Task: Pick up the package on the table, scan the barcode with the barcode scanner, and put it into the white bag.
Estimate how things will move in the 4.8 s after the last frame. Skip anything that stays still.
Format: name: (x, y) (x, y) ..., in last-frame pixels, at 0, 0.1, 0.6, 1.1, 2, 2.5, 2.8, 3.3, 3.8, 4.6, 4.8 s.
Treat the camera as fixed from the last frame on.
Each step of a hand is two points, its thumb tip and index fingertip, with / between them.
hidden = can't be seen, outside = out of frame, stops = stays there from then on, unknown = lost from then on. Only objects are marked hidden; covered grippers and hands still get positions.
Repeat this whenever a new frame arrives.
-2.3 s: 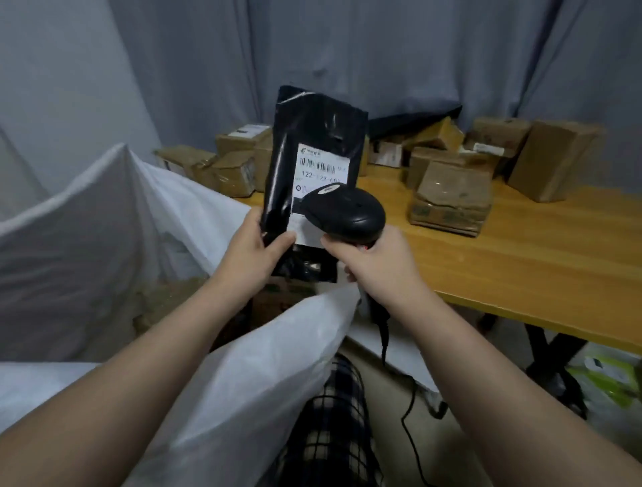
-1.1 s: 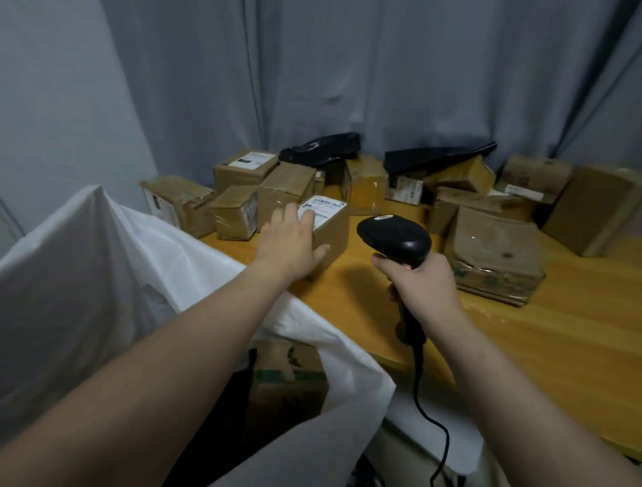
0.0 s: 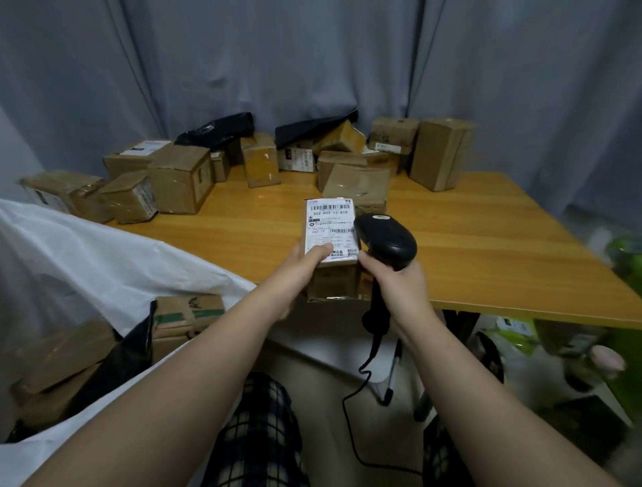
black corded barcode scanner: (384, 253) (389, 255) (392, 257) (403, 268) (395, 295) (390, 312) (390, 310) (385, 308) (381, 311) (381, 306) (385, 306)
left hand: (335, 245)/(323, 240) (335, 253)/(324, 235) (350, 276)/(311, 223) (340, 277)/(297, 227) (329, 272)/(321, 204) (327, 267)/(318, 201) (341, 262)/(315, 202) (338, 255)/(315, 202) (337, 255)/(313, 203) (313, 208)/(319, 204) (304, 213)/(319, 204)
right hand: (359, 253)/(366, 241) (361, 260)/(366, 244) (363, 263)/(370, 246) (373, 269)/(379, 267) (372, 305)/(380, 312) (367, 324)/(372, 328) (366, 322)/(372, 327) (361, 319)/(367, 324) (356, 323)/(364, 327) (355, 317)/(360, 326) (360, 318)/(368, 333)

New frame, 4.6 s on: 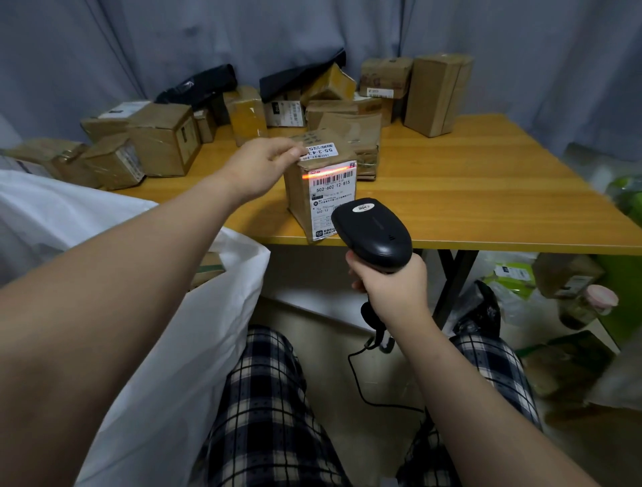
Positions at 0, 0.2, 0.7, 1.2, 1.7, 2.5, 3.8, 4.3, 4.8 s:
black corded barcode scanner: (374, 243) (378, 244) (382, 247) (388, 244) (374, 189) (433, 122) (354, 155) (167, 230) (170, 238)
small cardboard box with large white label: (321, 188) (321, 188) (321, 186) (322, 184) (326, 198) (317, 177) (281, 160) (127, 235) (87, 307)
left hand: (300, 150)/(307, 147) (291, 156)/(307, 147) (285, 158)/(307, 148) (304, 175)/(309, 142) (345, 209)/(293, 141) (340, 176)/(276, 139) (287, 167)/(216, 114) (81, 241)/(2, 202) (113, 245)/(83, 226)
right hand: (348, 256)/(353, 264) (353, 257)/(362, 271) (361, 259)/(368, 273) (364, 256)/(368, 274) (350, 198)/(355, 180) (397, 140)/(404, 149) (329, 180)/(335, 186) (156, 257)/(168, 264) (160, 259)/(171, 263)

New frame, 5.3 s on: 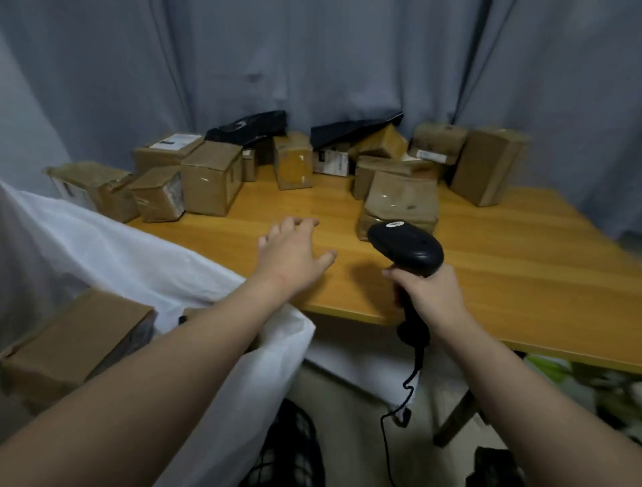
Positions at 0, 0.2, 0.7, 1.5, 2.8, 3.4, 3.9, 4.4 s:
black corded barcode scanner: (409, 261) (480, 257) (502, 253) (504, 252) (492, 270) (557, 240) (497, 222) (494, 290)
worn taped cardboard box with green print: (399, 204) (399, 204) (397, 205) (399, 219) (400, 221) (429, 230) (418, 265) (411, 266)
left hand: (335, 246)/(316, 213) (403, 234)/(373, 203) (429, 220)/(404, 216) (386, 241)/(381, 223) (388, 221)/(345, 196) (395, 241)/(367, 209) (422, 218)/(391, 161) (405, 220)/(408, 198)
right hand: (383, 273)/(390, 279) (451, 259)/(457, 264) (478, 252)/(482, 263) (477, 244)/(477, 244) (464, 257)/(460, 254) (525, 225)/(535, 214) (462, 230)/(475, 201) (459, 293)/(464, 307)

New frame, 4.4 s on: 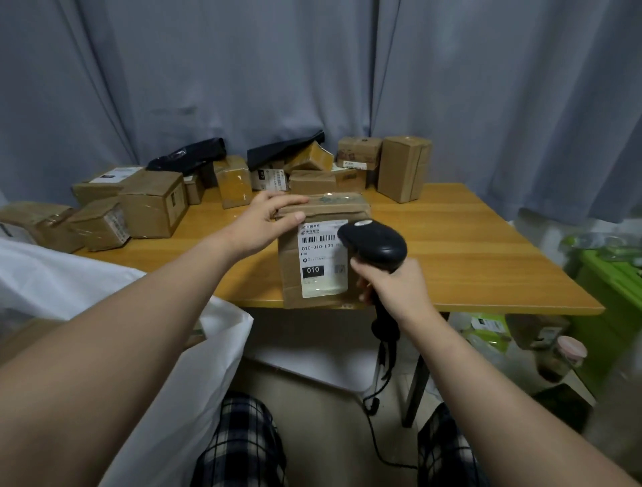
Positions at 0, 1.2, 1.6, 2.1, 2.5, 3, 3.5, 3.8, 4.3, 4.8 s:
black corded barcode scanner: (376, 257) (382, 275) (383, 275) (377, 276) (382, 280) (390, 276) (385, 271) (268, 259) (59, 414) (51, 406)
worn taped cardboard box with green print: (323, 251) (326, 241) (327, 241) (326, 242) (329, 239) (329, 233) (321, 227) (218, 222) outside outside
left hand: (305, 213)/(309, 196) (315, 197)/(308, 185) (313, 237)/(313, 193) (320, 258)/(288, 186) (323, 259)/(298, 222) (326, 250)/(300, 227) (318, 243)/(289, 219) (196, 243)/(170, 222) outside outside
right hand: (352, 264)/(357, 274) (359, 283)/(363, 297) (360, 285)/(368, 300) (356, 288)/(364, 300) (362, 294)/(367, 306) (368, 290)/(376, 305) (360, 288)/(370, 299) (246, 286)/(256, 291) (14, 447)/(15, 430) (15, 426)/(27, 457)

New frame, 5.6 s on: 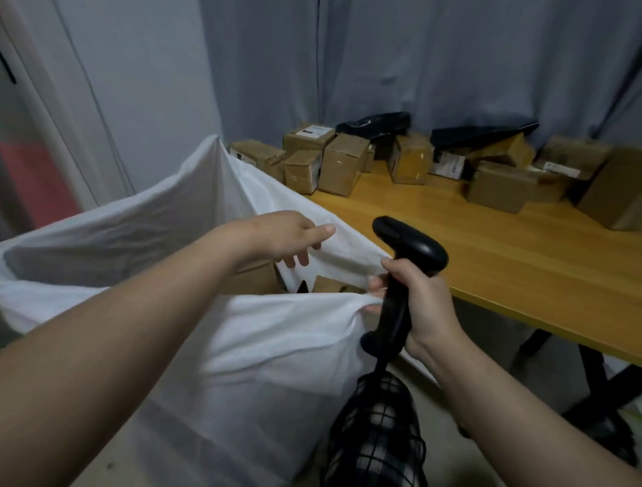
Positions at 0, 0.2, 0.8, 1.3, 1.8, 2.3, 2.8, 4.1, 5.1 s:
black corded barcode scanner: (403, 269) (433, 247) (436, 155) (440, 150) (490, 166) (543, 217) (560, 257) (383, 265) (399, 185)
oblong cardboard box with 010 label: (344, 164) (344, 164) (349, 152) (377, 166) (413, 183) (455, 210) (462, 216) (260, 310) (260, 310)
left hand: (337, 224)/(321, 252) (345, 212)/(327, 232) (365, 153)/(338, 138) (383, 151)/(354, 146) (422, 187)/(390, 178) (456, 236)/(429, 207) (469, 251)/(436, 211) (275, 275)/(254, 261) (322, 171)/(309, 159)
right hand: (379, 260)/(377, 265) (408, 236)/(405, 243) (417, 149)/(416, 157) (424, 147)/(425, 151) (471, 160)/(473, 169) (518, 212)/(525, 235) (528, 257)/(537, 273) (359, 270)/(366, 284) (381, 173)/(382, 184)

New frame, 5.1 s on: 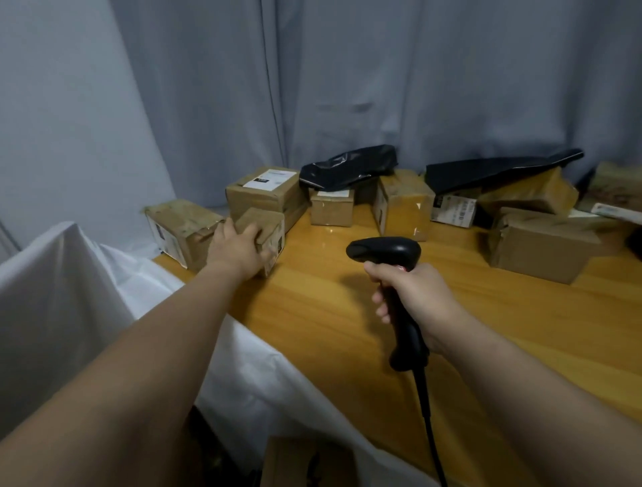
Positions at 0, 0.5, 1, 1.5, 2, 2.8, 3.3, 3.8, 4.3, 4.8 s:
black corded barcode scanner: (394, 281) (510, 356) outside outside outside outside outside (383, 322) (344, 253) (437, 275)
small cardboard box with 070 label: (259, 237) (373, 315) (454, 384) (441, 351) (437, 337) (425, 329) (229, 351) (225, 457) stops
crumpled taped cardboard box: (184, 232) (184, 232) (184, 232) (184, 232) (184, 232) (184, 232) (184, 232) (184, 232) (189, 231) (294, 289)
left hand: (276, 245)/(258, 225) (378, 319)/(380, 292) (619, 406)/(548, 366) (508, 466)/(462, 348) (493, 464)/(457, 337) outside/(462, 324) outside/(158, 349) (243, 281)/(218, 244) (243, 227)/(221, 208) (345, 276)/(323, 246)
right hand: (362, 263)/(365, 279) (457, 350)/(460, 350) outside outside outside outside outside (344, 335)/(356, 341) (319, 248)/(324, 256) (398, 268)/(403, 276)

